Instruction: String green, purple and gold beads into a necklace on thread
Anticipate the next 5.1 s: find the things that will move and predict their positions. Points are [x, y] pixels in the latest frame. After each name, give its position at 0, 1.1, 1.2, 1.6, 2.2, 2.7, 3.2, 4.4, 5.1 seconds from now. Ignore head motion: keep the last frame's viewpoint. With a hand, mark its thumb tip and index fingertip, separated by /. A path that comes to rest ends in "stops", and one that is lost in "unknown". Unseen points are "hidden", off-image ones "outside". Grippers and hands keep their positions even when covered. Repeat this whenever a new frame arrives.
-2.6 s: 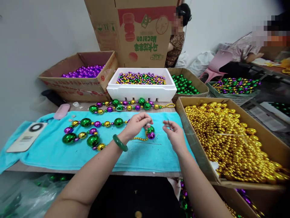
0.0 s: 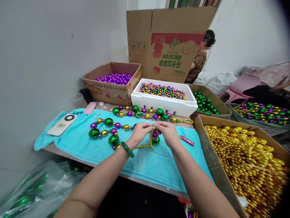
green, purple and gold bead necklace: [122, 133] hidden hidden hidden [142, 132] [133, 137] [132, 135] [133, 136] [135, 135]

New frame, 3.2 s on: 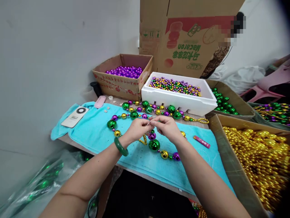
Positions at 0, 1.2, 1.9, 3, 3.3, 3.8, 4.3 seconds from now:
green, purple and gold bead necklace: [146, 133] [146, 133] [148, 132] [148, 133] [147, 133] [149, 140] [149, 140]
left hand: [155, 127]/[152, 132] [151, 130]/[155, 127] [150, 124]/[148, 126] [153, 132]/[155, 131] [145, 126]/[144, 128] [145, 140]/[143, 141] [146, 140]/[144, 142]
right hand: [151, 123]/[150, 122] [153, 130]/[155, 131] [151, 130]/[148, 127] [153, 133]/[153, 133] [152, 135]/[154, 135] [158, 148]/[162, 149] [156, 138]/[158, 142]

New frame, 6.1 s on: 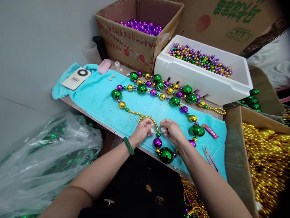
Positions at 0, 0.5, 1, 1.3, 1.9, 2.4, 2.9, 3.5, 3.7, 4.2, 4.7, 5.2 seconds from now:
left hand: [155, 124]/[152, 126] [157, 125]/[154, 126] [159, 128]/[157, 129] [159, 135]/[159, 136] [155, 126]/[153, 129] [161, 131]/[158, 136] [160, 131]/[160, 134] [160, 138]/[156, 141] [162, 138]/[157, 141] [163, 136]/[159, 139] [160, 140]/[157, 141] [161, 142]/[157, 143]
right hand: [159, 122]/[163, 125] [162, 123]/[167, 125] [164, 122]/[168, 126] [169, 121]/[172, 125] [167, 125]/[170, 128] [164, 125]/[168, 129] [163, 124]/[167, 128] [162, 125]/[165, 129] [164, 125]/[166, 129] [166, 123]/[168, 127] [150, 148]/[147, 149] [140, 164]/[141, 161]

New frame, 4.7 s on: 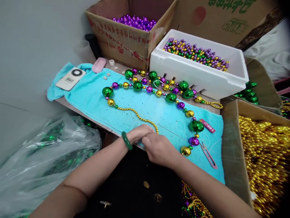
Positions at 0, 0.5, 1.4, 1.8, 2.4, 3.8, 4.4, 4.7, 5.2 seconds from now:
left hand: [156, 136]/[153, 137] [157, 139]/[154, 140] [156, 133]/[155, 135] [159, 133]/[158, 136] [153, 133]/[154, 136] [154, 127]/[155, 131] [153, 126]/[154, 129] stops
right hand: [146, 145]/[143, 146] [137, 161]/[138, 158] [156, 137]/[156, 137] [160, 137]/[158, 135] [160, 133]/[161, 135] [155, 120]/[152, 121] [156, 127]/[155, 129] [154, 132]/[152, 132] [154, 129]/[152, 129]

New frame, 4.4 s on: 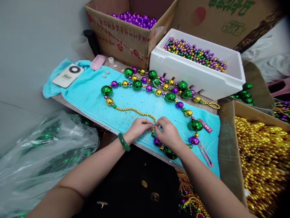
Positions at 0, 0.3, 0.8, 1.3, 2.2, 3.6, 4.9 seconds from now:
left hand: [153, 126]/[153, 128] [152, 127]/[153, 127] [151, 127]/[154, 126] [149, 130]/[150, 132] [153, 126]/[152, 129] [156, 127]/[155, 131] [154, 125]/[152, 127]
right hand: [156, 127]/[155, 128] [153, 131]/[151, 131] [153, 129]/[151, 128] [164, 131]/[165, 132] [161, 125]/[163, 126] [153, 119]/[151, 121] [157, 129]/[153, 129]

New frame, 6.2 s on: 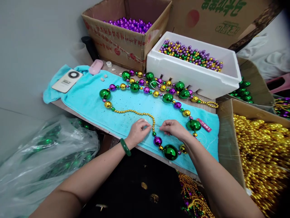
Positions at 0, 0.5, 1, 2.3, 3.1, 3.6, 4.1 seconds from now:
green, purple and gold bead necklace: [151, 119] [151, 118] [151, 117] [173, 99] [163, 117] [167, 118] [172, 119]
pink thread snips: [205, 152] [205, 152] [205, 152] [205, 152] [205, 152] [221, 158] [185, 132]
left hand: [150, 126]/[151, 128] [150, 123]/[149, 125] [155, 117]/[152, 119] [155, 75]/[154, 76] [180, 133]/[176, 134] [170, 133]/[177, 128] [176, 134]/[185, 126]
right hand: [159, 128]/[163, 131] [174, 121]/[176, 123] [163, 116]/[166, 119] [225, 96]/[220, 103] [219, 137]/[217, 136] [216, 161]/[219, 164] [175, 137]/[174, 131]

